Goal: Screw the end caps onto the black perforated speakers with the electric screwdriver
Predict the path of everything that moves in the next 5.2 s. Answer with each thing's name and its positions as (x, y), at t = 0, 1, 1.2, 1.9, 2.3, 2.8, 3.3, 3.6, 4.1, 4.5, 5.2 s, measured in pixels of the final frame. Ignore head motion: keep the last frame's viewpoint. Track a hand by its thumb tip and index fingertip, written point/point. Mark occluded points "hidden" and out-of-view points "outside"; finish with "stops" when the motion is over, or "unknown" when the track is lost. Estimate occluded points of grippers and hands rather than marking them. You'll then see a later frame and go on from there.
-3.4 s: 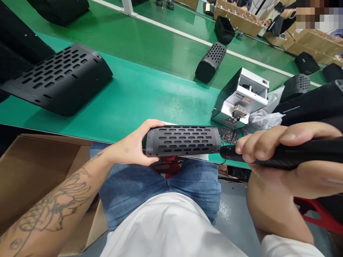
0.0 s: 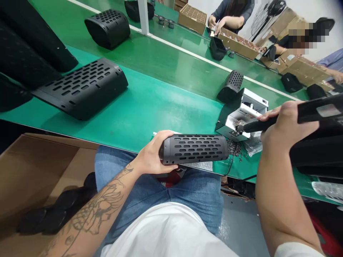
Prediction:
black electric screwdriver: (295, 116) hidden hidden (180, 160) (179, 164) (205, 160) (317, 107) (309, 115) (302, 169) (294, 155) (289, 152)
black perforated speaker: (195, 148) (195, 148) (191, 149) (190, 148) (190, 148) (192, 148) (187, 151) (187, 155) (190, 142) stops

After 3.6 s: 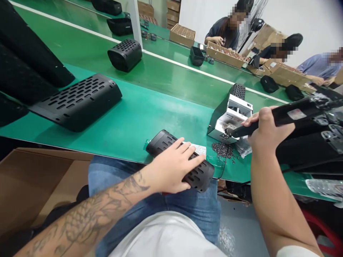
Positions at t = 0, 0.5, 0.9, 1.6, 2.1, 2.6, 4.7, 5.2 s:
black electric screwdriver: (281, 117) (269, 166) (262, 153) (258, 151) (274, 117) (247, 164) hidden (177, 154)
black perforated speaker: (180, 161) (182, 148) (183, 148) (183, 148) (187, 150) (183, 152) (183, 154) (175, 155)
left hand: (191, 181)/(204, 161) (200, 162)/(197, 138) (200, 162)/(196, 138) (200, 162)/(196, 137) (197, 168)/(199, 138) (182, 165)/(187, 137) (170, 168)/(168, 134) (175, 171)/(172, 137)
right hand: (257, 107)/(263, 115) (289, 172)/(273, 159) (252, 150)/(250, 147) (241, 151)/(246, 148) (257, 106)/(261, 112) (274, 168)/(259, 149) unknown

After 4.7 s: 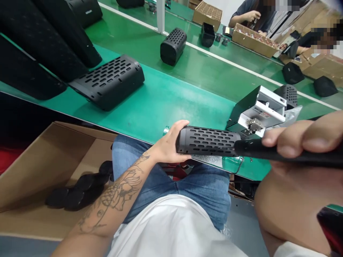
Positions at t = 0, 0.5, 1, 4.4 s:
black electric screwdriver: hidden (236, 132) (242, 132) (332, 168)
black perforated speaker: (209, 141) (203, 140) (204, 140) (240, 80)
black perforated speaker: (173, 46) (173, 46) (173, 46) (206, 142)
left hand: (186, 155)/(188, 122) (191, 158)/(192, 124) (192, 159)/(192, 125) (179, 154)/(183, 125)

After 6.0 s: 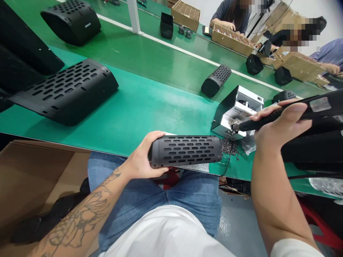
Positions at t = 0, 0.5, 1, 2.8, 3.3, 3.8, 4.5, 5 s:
black electric screwdriver: (292, 114) (277, 128) (239, 164) hidden hidden hidden (309, 108) (325, 132)
left hand: (166, 167)/(164, 134) (167, 169)/(165, 134) (168, 169)/(167, 135) (172, 168)/(167, 136) (173, 170)/(168, 136) (173, 170)/(169, 136) (177, 202)/(187, 196) (193, 163)/(200, 139)

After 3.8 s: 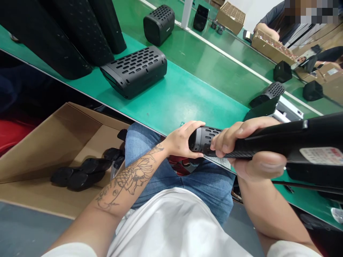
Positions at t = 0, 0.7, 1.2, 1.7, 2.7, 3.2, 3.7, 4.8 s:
black electric screwdriver: (281, 141) outside outside outside (335, 156) (341, 130) (341, 152) (325, 142)
black perforated speaker: (214, 141) (209, 147) (210, 139) (211, 137) (212, 138) (214, 139) (214, 140) (217, 141)
left hand: (202, 156)/(206, 126) (199, 185)/(212, 181) (219, 156)/(231, 136) (223, 153)/(231, 129) (225, 154)/(230, 129) (220, 159)/(230, 132) (212, 152)/(224, 128) (212, 150)/(225, 128)
right hand: (260, 164)/(238, 135) outside/(342, 116) outside outside/(334, 147) outside (339, 118)/(326, 122) outside/(340, 137) outside/(309, 124)

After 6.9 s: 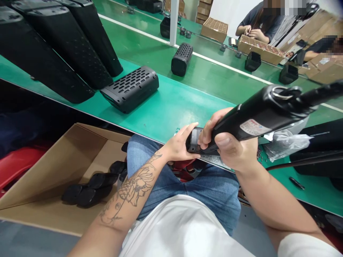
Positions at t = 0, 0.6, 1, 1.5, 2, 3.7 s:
black electric screwdriver: (257, 116) (336, 111) outside hidden hidden (333, 146)
black perforated speaker: (212, 141) (215, 128) (223, 77) (232, 76) stops
black perforated speaker: (182, 59) (182, 59) (182, 59) (196, 47) (212, 116) (217, 142)
left hand: (200, 158)/(199, 122) (195, 143)/(191, 119) (215, 94)/(206, 76) (194, 68)/(179, 56) (186, 129)/(186, 106) (191, 153)/(195, 126)
right hand: (215, 139)/(212, 129) (319, 103)/(317, 107) (336, 112)/(325, 111) unknown

